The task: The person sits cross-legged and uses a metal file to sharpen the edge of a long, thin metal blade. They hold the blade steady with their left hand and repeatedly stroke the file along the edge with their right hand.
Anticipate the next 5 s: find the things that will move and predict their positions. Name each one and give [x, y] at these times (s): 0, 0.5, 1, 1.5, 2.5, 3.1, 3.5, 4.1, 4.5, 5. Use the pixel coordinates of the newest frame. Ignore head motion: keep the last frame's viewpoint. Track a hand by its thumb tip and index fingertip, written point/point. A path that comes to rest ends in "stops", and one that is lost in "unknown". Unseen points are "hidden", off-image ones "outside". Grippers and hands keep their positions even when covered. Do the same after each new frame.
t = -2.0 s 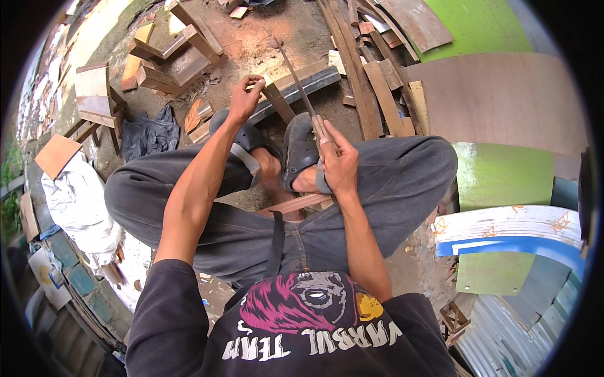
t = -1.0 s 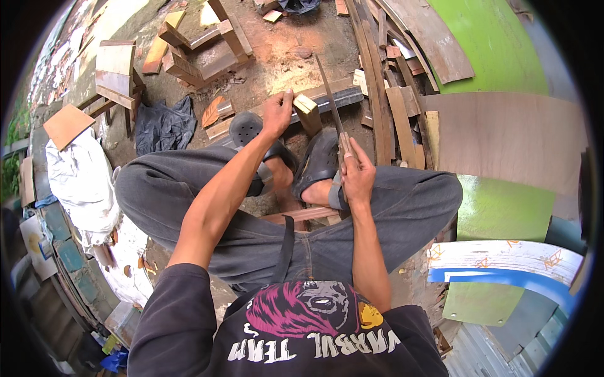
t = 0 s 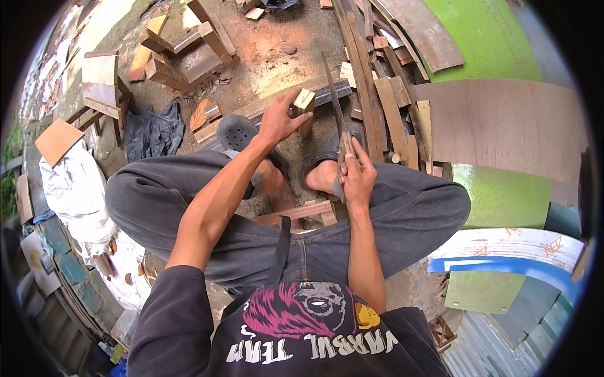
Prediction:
hand saw with wooden handle: [339, 117] [341, 121] [336, 120] [328, 117] [324, 122] [324, 126] [312, 137] [300, 137] [303, 139] [302, 143]
short wooden block: [305, 111] [300, 118] [297, 116] [298, 115] [289, 122] [288, 112] [288, 112] [289, 112] [284, 114] [290, 112]
left hand: [310, 116]/[299, 89] [297, 108]/[281, 83] [288, 99]/[282, 81] [312, 105]/[301, 84] [293, 111]/[284, 94] [292, 109]/[285, 95] [286, 102]/[283, 97] [285, 103]/[283, 99] [287, 103]/[285, 99] [283, 100]/[281, 97]
right hand: [348, 155]/[352, 140] [349, 158]/[351, 144] [348, 160]/[352, 143] [341, 157]/[345, 140] [340, 167]/[344, 148] [340, 166]/[346, 147] [329, 175]/[332, 159] [318, 186]/[323, 157] [323, 178]/[327, 157] [314, 184]/[319, 162]

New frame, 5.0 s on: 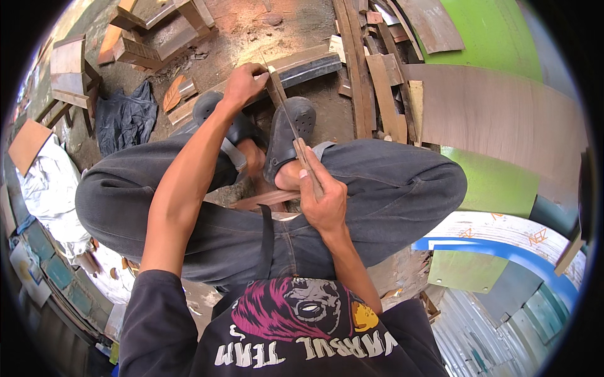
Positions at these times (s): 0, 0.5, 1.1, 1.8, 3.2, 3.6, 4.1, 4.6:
hand saw with wooden handle: [292, 125] [291, 114] [290, 114] [297, 133] [294, 109] [288, 107] [284, 122] [298, 139]
right hand: [305, 172]/[310, 146] [302, 159]/[306, 137] [299, 163]/[303, 137] [308, 183]/[311, 158] [319, 149]/[323, 125] [311, 158]/[325, 118] [302, 181]/[309, 143] [314, 192]/[319, 165]

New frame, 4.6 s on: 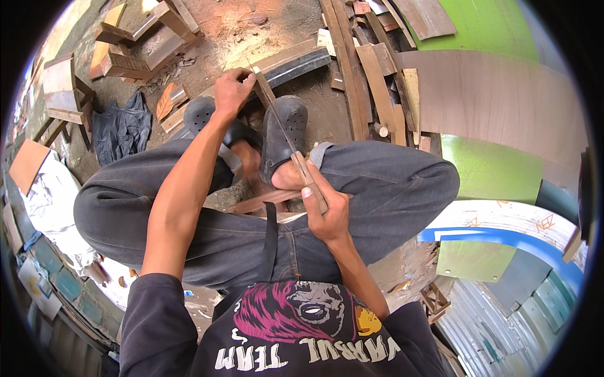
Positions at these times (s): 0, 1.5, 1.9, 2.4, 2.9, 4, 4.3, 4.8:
hand saw with wooden handle: [287, 137] [281, 120] [275, 106] [271, 105] [280, 115] [278, 117] [272, 103] [273, 112]
right hand: [307, 190]/[311, 162] [294, 170]/[297, 145] [285, 148]/[288, 125] [282, 154]/[284, 132] [287, 161]/[290, 138] [290, 160]/[293, 138] [282, 146]/[284, 125] [283, 146]/[287, 124]

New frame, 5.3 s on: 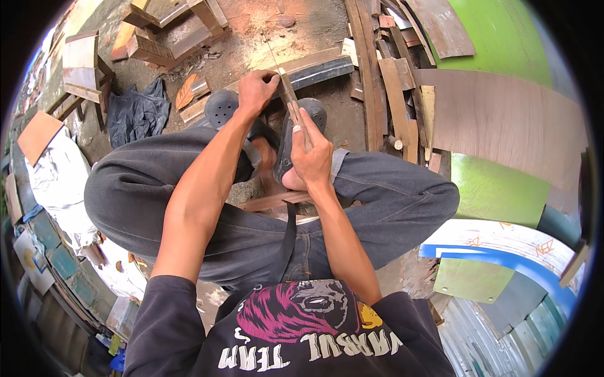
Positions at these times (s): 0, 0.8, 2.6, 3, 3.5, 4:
hand saw with wooden handle: [290, 98] [286, 76] [289, 75] [284, 72] [300, 114] [306, 129]
short wooden block: [287, 89] [288, 94] [296, 101] [289, 99] stops
left hand: [277, 77]/[274, 76] [281, 79]/[280, 75] [293, 80]/[281, 73] [285, 80]/[279, 76] stops
right hand: [300, 136]/[306, 116] [304, 108]/[308, 94] [303, 100]/[307, 85] [295, 96]/[301, 81] [313, 147]/[316, 125] [325, 162]/[325, 141]

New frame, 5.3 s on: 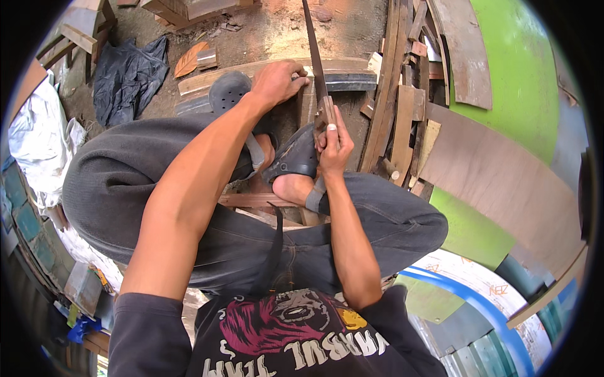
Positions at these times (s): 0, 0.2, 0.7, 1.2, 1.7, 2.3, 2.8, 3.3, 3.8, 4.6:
hand saw with wooden handle: [320, 83] [316, 129] [321, 131] [319, 116] [317, 109] [322, 151] [320, 135] [318, 139] [321, 136] [320, 149]
right hand: [332, 123]/[333, 106] [326, 178]/[335, 155] [334, 177]/[334, 157] [329, 162]/[333, 144] [327, 154]/[332, 137] [332, 194]/[333, 175] [331, 180]/[335, 160] [327, 185]/[331, 164] [329, 179]/[331, 160] [324, 208]/[331, 186]

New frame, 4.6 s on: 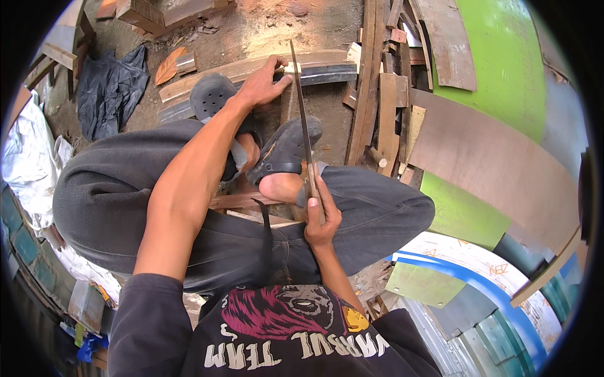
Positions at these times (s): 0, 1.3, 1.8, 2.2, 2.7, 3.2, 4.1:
hand saw with wooden handle: [307, 143] [319, 135] [325, 155] [311, 75] [312, 53] [311, 61] [316, 143]
short wooden block: [290, 96] [292, 87] [292, 83] [294, 88] [300, 88] [298, 89] [292, 88]
left hand: [291, 77]/[285, 64] [289, 66]/[284, 58] [285, 66]/[283, 59] [292, 66]/[289, 59] [297, 67]/[294, 60] [299, 69]/[297, 62] [292, 69]/[288, 63]
right hand: [315, 202]/[321, 179] [324, 191]/[332, 165] [334, 214]/[341, 186] [322, 109]/[326, 91] [314, 86]/[317, 73] [320, 100]/[323, 86] [325, 177]/[326, 157]

